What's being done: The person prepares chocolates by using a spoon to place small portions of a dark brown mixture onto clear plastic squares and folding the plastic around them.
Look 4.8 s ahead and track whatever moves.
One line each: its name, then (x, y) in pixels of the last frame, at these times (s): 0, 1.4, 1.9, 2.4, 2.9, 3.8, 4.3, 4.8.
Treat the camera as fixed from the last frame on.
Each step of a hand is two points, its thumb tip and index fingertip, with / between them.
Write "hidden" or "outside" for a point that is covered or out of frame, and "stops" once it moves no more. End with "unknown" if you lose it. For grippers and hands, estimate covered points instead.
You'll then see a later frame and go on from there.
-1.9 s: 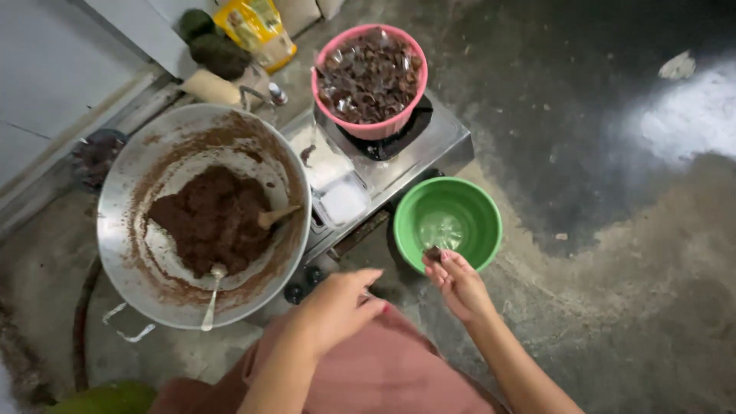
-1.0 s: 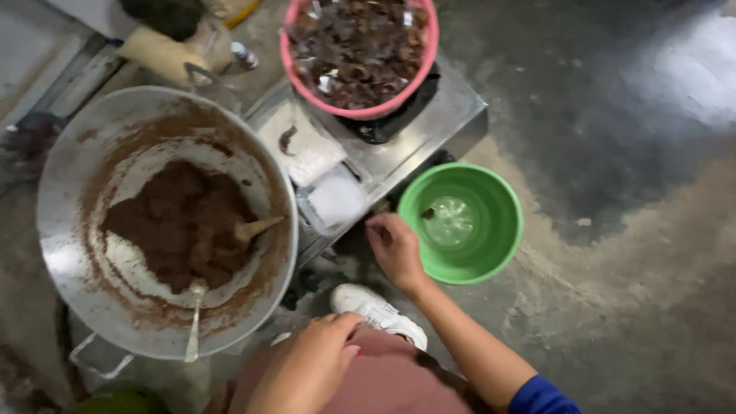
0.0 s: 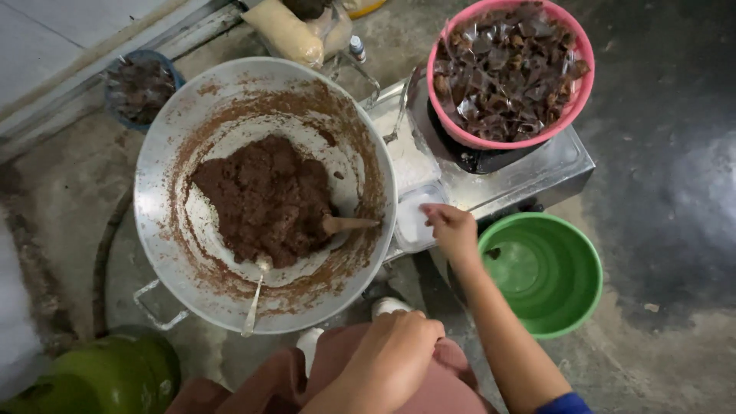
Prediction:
metal spoon: (255, 296) (255, 296) (267, 286) (228, 229) (217, 232) (200, 237) (256, 241) (275, 241)
clear plastic wrapper square: (419, 216) (195, 264) (197, 259) (194, 246) (203, 232) (191, 237) (184, 234) (195, 237)
left hand: (419, 343)/(425, 357) (198, 285)/(202, 284) (180, 274)/(198, 260) (155, 262)/(180, 257) (121, 270)/(147, 271) (162, 245)/(170, 239) (183, 250)/(188, 247) (192, 246)/(198, 239)
right hand: (432, 212)/(423, 207) (283, 261)/(295, 255) (289, 275)/(291, 275) (229, 200)/(233, 233) (214, 228)/(226, 246) (197, 227)/(208, 252) (250, 235)/(269, 243) (275, 235)/(286, 233)

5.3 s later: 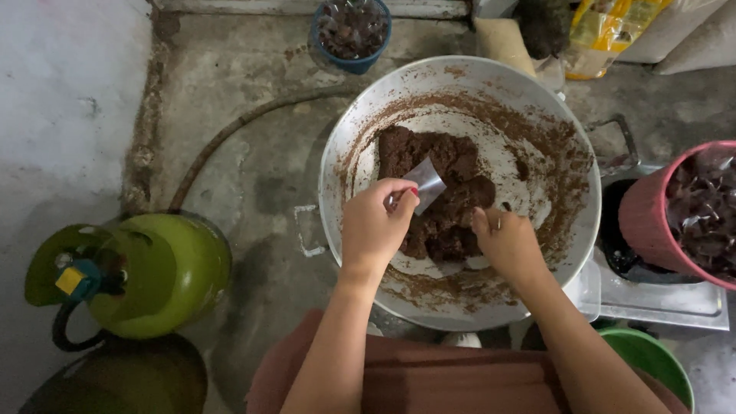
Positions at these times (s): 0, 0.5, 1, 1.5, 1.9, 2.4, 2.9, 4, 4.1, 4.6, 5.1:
metal spoon: (489, 224) (476, 214) (482, 230) (493, 218) (487, 210) (484, 213) (457, 233) (476, 236) (475, 236) (494, 220) (517, 211)
clear plastic wrapper square: (422, 185) (424, 190) (427, 193) (422, 194) (401, 188) (415, 187) (409, 189) (426, 192) (431, 191) (434, 192) (417, 190)
left hand: (413, 195)/(416, 189) (411, 192)/(418, 185) (413, 196)/(417, 190) (408, 195)/(416, 191) (386, 192)/(397, 186) (395, 193)/(417, 188) (396, 189)/(415, 196) (405, 197)/(419, 181) (411, 201)/(424, 184) (410, 202)/(426, 185) (401, 194)/(415, 184)
right hand: (479, 210)/(481, 237) (480, 203)/(461, 212) (464, 219)/(476, 244) (478, 209)/(470, 215) (495, 199)/(478, 210) (501, 206)/(476, 204) (453, 254)/(449, 225) (466, 231)/(460, 226) (464, 230)/(456, 223) (470, 218)/(479, 218) (531, 205)/(510, 212)

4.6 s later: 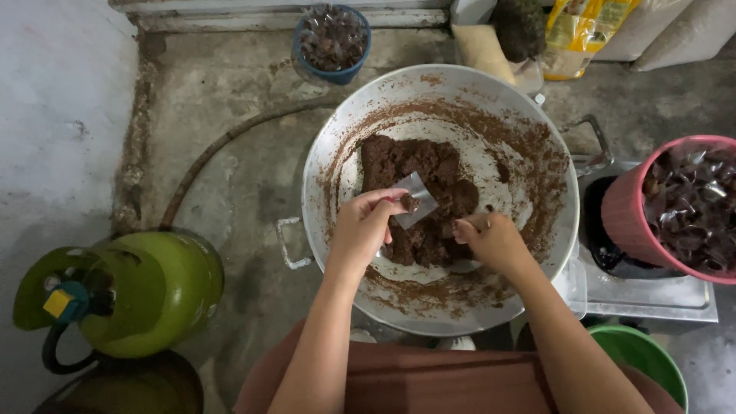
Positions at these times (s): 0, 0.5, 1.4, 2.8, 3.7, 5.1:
metal spoon: (478, 224) (492, 215) (454, 244) (373, 274) (360, 295) hidden
clear plastic wrapper square: (413, 200) (397, 198) (412, 200) (382, 245) (403, 247) (411, 268)
left hand: (390, 210)/(405, 193) (381, 203)/(395, 193) (385, 204)/(406, 197) (362, 255)/(377, 234) (373, 254)/(395, 239) (395, 285)/(401, 226)
right hand: (456, 222)/(465, 223) (507, 209)/(488, 216) (468, 264)/(443, 231) (380, 288)/(378, 272) (428, 246)/(418, 246) (411, 278)/(402, 246)

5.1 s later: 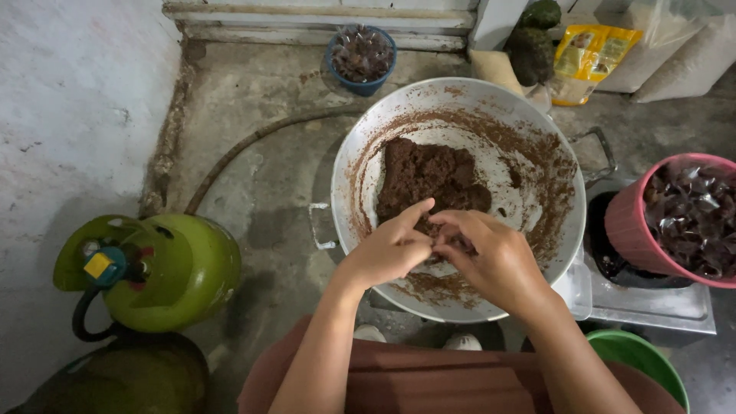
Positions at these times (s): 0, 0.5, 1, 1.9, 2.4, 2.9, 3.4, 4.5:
clear plastic wrapper square: (438, 238) (438, 248) (438, 248) (454, 222) (454, 219) (455, 222) (453, 229) (451, 239)
left hand: (424, 250)/(428, 205) (430, 255)/(426, 200) (426, 249)/(416, 201) (455, 232)/(453, 215) (443, 219)/(445, 211) (450, 228)/(446, 205) (452, 233)/(447, 222) (450, 243)/(441, 232)
right hand: (438, 246)/(433, 215) (438, 242)/(438, 229) (438, 244)/(435, 239) (464, 218)/(460, 215) (462, 216)/(460, 211) (469, 212)/(464, 207) (463, 221)/(457, 215) (455, 234)/(452, 230)

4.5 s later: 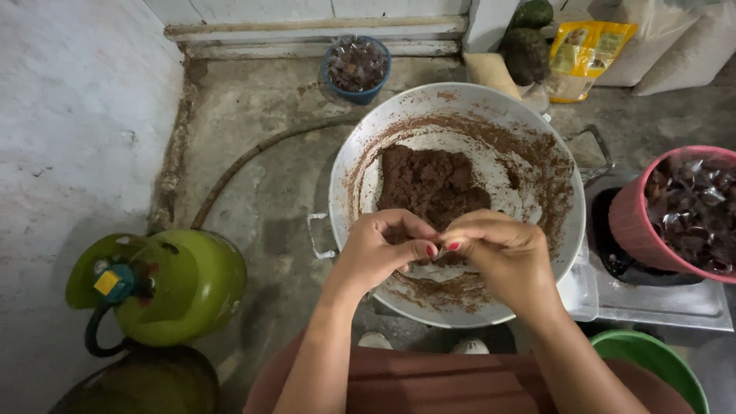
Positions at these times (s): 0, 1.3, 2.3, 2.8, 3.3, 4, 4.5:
clear plastic wrapper square: (440, 245) (448, 225) (451, 224) (453, 228) (454, 229) (450, 224) (451, 223)
left hand: (440, 248)/(432, 238) (441, 223)/(435, 218) (436, 226)/(435, 212) (449, 232)/(445, 219) (451, 235)/(448, 220) (449, 237)/(439, 211) (440, 237)/(436, 208)
right hand: (444, 239)/(440, 236) (453, 245)/(452, 220) (457, 234)/(456, 211) (455, 236)/(458, 218) (458, 235)/(461, 215) (453, 239)/(461, 213) (460, 237)/(464, 213)

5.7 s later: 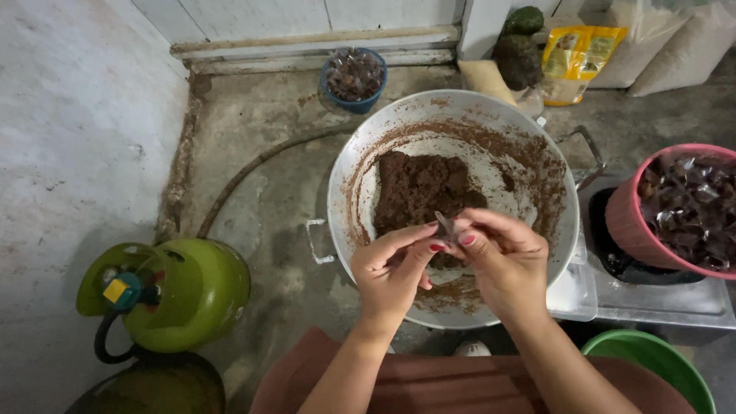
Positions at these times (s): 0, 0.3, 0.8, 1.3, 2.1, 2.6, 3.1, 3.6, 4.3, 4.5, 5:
clear plastic wrapper square: (449, 232) (450, 237) (451, 245) (450, 240) (454, 244) (454, 244) (467, 253) (492, 278) (506, 285) (498, 274) (499, 286)
left hand: (437, 242)/(432, 227) (443, 247)/(439, 233) (446, 250)/(441, 238) (443, 244)/(442, 230) (448, 247)/(445, 234) (449, 247)/(445, 236) (457, 250)/(454, 240) (481, 280)/(475, 270) (494, 295)/(492, 288) (493, 286)/(485, 280) (494, 286)/(490, 278)
right hand: (470, 236)/(470, 213) (457, 244)/(461, 232) (451, 256)/(455, 244) (458, 248)/(462, 231) (462, 254)/(484, 204) (466, 255)/(493, 201) (479, 265)/(531, 191) (498, 301)/(611, 268) (516, 303)/(614, 296) (533, 306)/(630, 264) (512, 288)/(591, 212)

